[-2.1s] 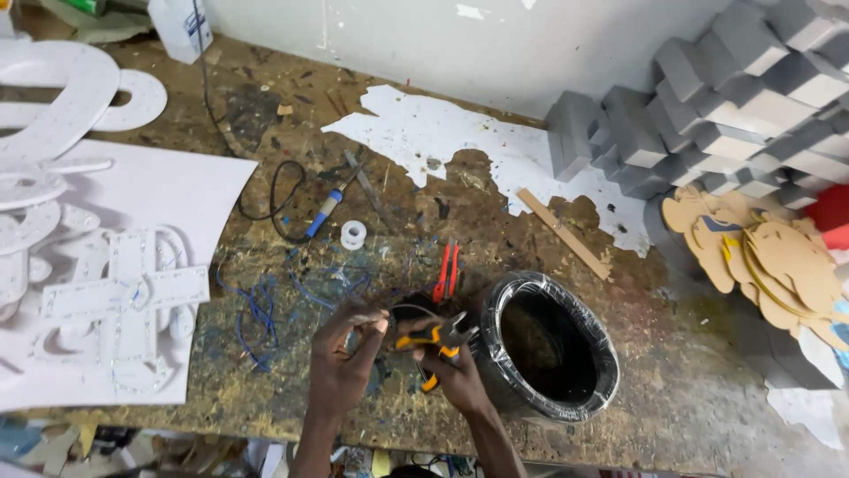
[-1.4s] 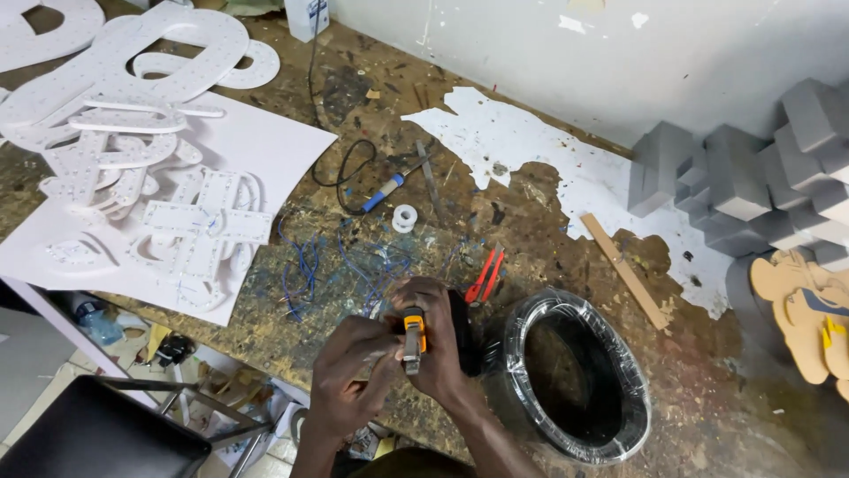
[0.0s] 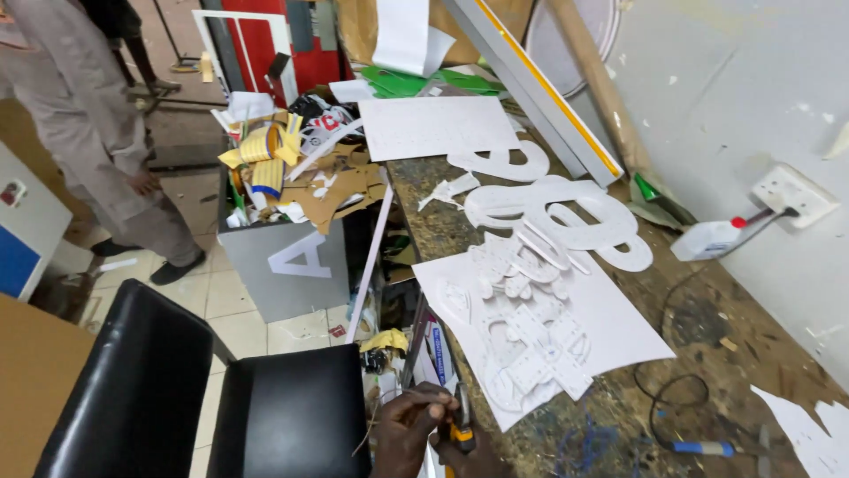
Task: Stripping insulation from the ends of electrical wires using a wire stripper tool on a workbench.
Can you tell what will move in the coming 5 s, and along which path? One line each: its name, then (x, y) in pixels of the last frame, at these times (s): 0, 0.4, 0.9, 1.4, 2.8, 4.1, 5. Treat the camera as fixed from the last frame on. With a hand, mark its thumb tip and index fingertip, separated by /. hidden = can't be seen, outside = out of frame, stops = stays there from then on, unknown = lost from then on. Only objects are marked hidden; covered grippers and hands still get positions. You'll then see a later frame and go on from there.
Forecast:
orange-handled pliers: (462, 428) (395, 466) outside outside outside outside outside
short brown wire: (375, 422) (294, 436) outside outside hidden outside outside
left hand: (439, 404)/(449, 401) (315, 471)/outside outside outside unknown
right hand: (436, 440)/(437, 424) (380, 445)/(369, 450) outside outside outside outside outside

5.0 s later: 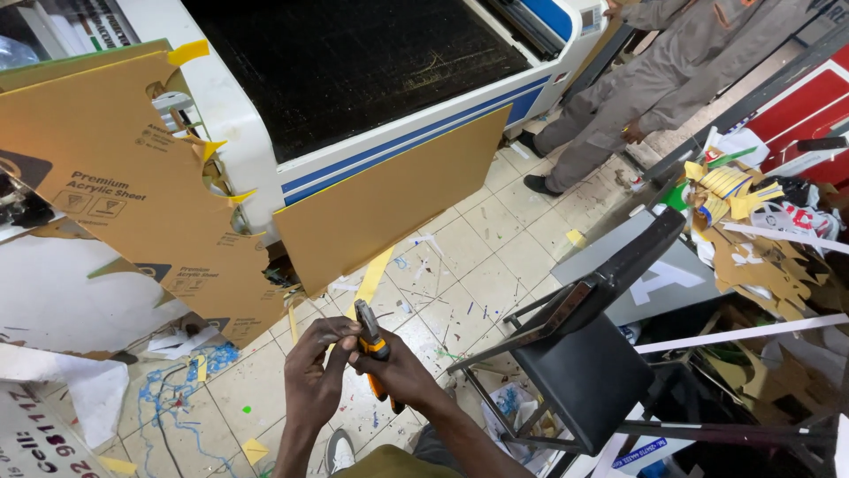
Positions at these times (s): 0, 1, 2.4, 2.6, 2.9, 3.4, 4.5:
orange-handled pliers: (374, 347) (332, 348) (385, 361) (396, 364) (419, 371) (455, 351) (568, 363)
short brown wire: (350, 336) (276, 298) (299, 332) (322, 337) (391, 353) hidden (560, 334)
left hand: (349, 338)/(356, 336) (300, 320)/(311, 322) (308, 353)/(317, 364) (336, 366)/(341, 378) (387, 368)/(382, 378) (437, 364)/(434, 363) (541, 342)/(523, 352)
right hand: (350, 357)/(345, 343) (311, 362)/(322, 356) (360, 357)/(373, 373) (369, 368)/(388, 381) (397, 374)/(414, 383) (443, 369)/(448, 362) (554, 337)/(547, 341)

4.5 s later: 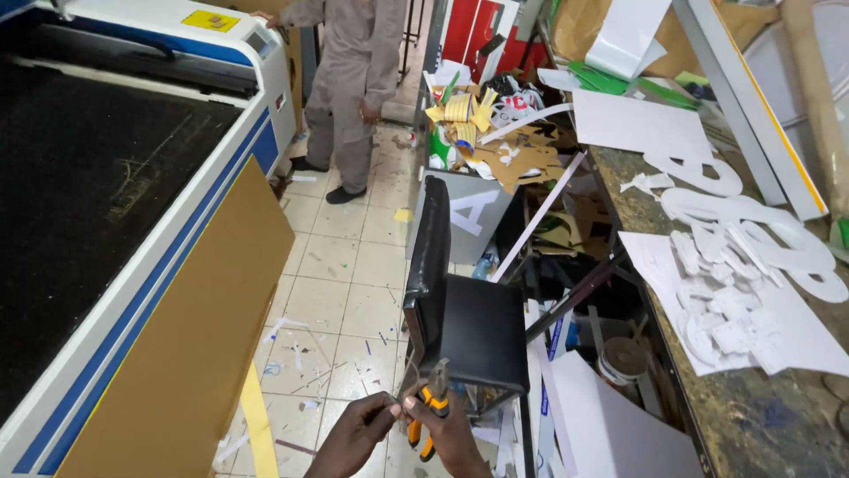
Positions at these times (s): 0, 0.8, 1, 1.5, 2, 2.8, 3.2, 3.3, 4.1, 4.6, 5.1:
orange-handled pliers: (434, 400) outside outside outside outside outside outside outside outside outside outside
short brown wire: (411, 378) (646, 461) outside outside (796, 435) (831, 442) hidden hidden hidden hidden hidden
short blue wire: hidden hidden hidden hidden hidden hidden hidden (792, 437) outside outside outside
left hand: (401, 401)/(395, 424) (631, 475)/outside outside outside (763, 411)/(756, 424) (824, 451)/(804, 449) (789, 440)/(786, 422) (791, 439)/(788, 426) outside outside outside
right hand: (407, 390)/(406, 396) (636, 467)/(635, 477) outside outside (841, 477)/(829, 469) outside outside outside outside outside outside

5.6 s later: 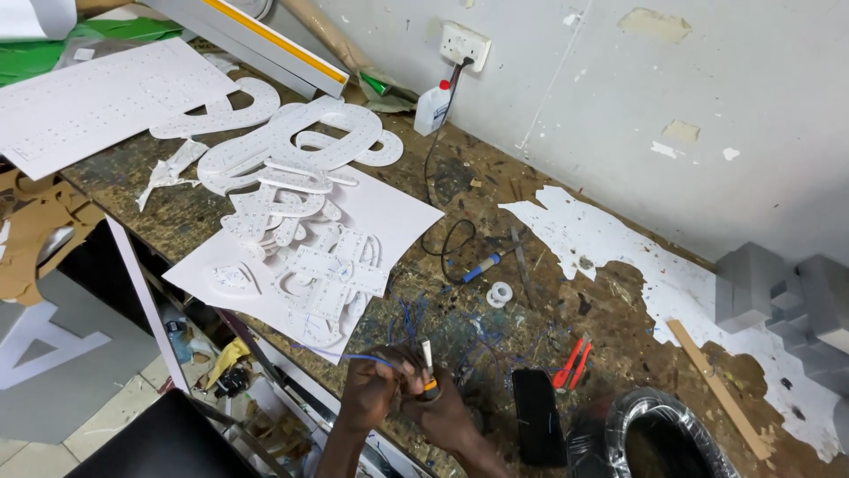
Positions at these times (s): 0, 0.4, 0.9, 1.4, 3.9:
orange-handled pliers: (428, 380) (422, 391) (419, 387) (410, 382) hidden
short blue wire: (358, 356) (364, 344) (371, 330) (380, 367) (369, 349)
left hand: (393, 362)/(417, 370) (339, 339)/(349, 340) (349, 349)/(337, 368) (361, 374)/(363, 384) (351, 355)/(367, 355)
right hand: (404, 398)/(411, 378) (398, 380)/(403, 379) (403, 398)/(393, 370) (385, 389)/(375, 378) unknown

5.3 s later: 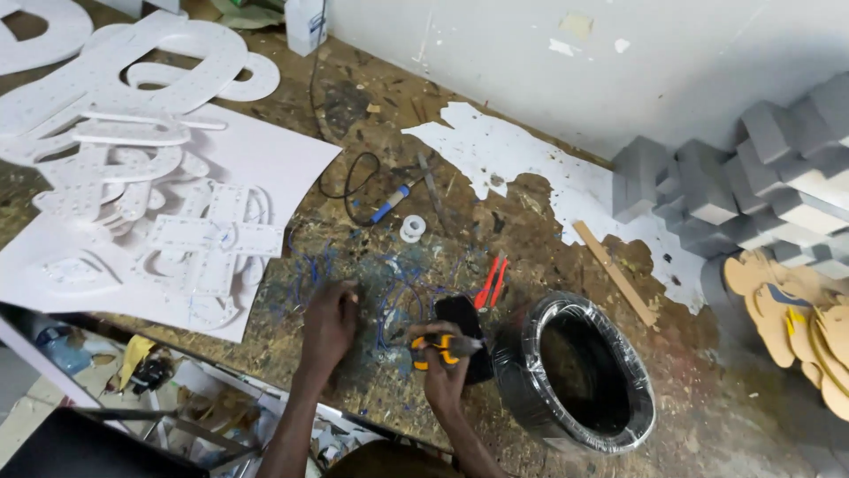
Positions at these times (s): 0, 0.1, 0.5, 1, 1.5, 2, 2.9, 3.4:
orange-handled pliers: (444, 348) (485, 330) (506, 337) (400, 326) (350, 323) (346, 324) (352, 323) (344, 308)
short brown wire: hidden (392, 307) (417, 308) (363, 303) (329, 317) (324, 323) (306, 314) (322, 296)
left hand: (350, 294)/(355, 285) (375, 291)/(381, 282) (397, 283)/(396, 287) (346, 301)/(348, 300) (327, 329)/(330, 317) (316, 333)/(318, 326) (287, 296)/(295, 297) (318, 308)/(314, 310)
right hand: (425, 340)/(428, 327) (460, 329)/(481, 302) (481, 336)/(493, 304) (377, 333)/(369, 309) (326, 331)/(308, 322) (320, 330)/(315, 331) (329, 316)/(318, 307) (324, 319)/(315, 286)

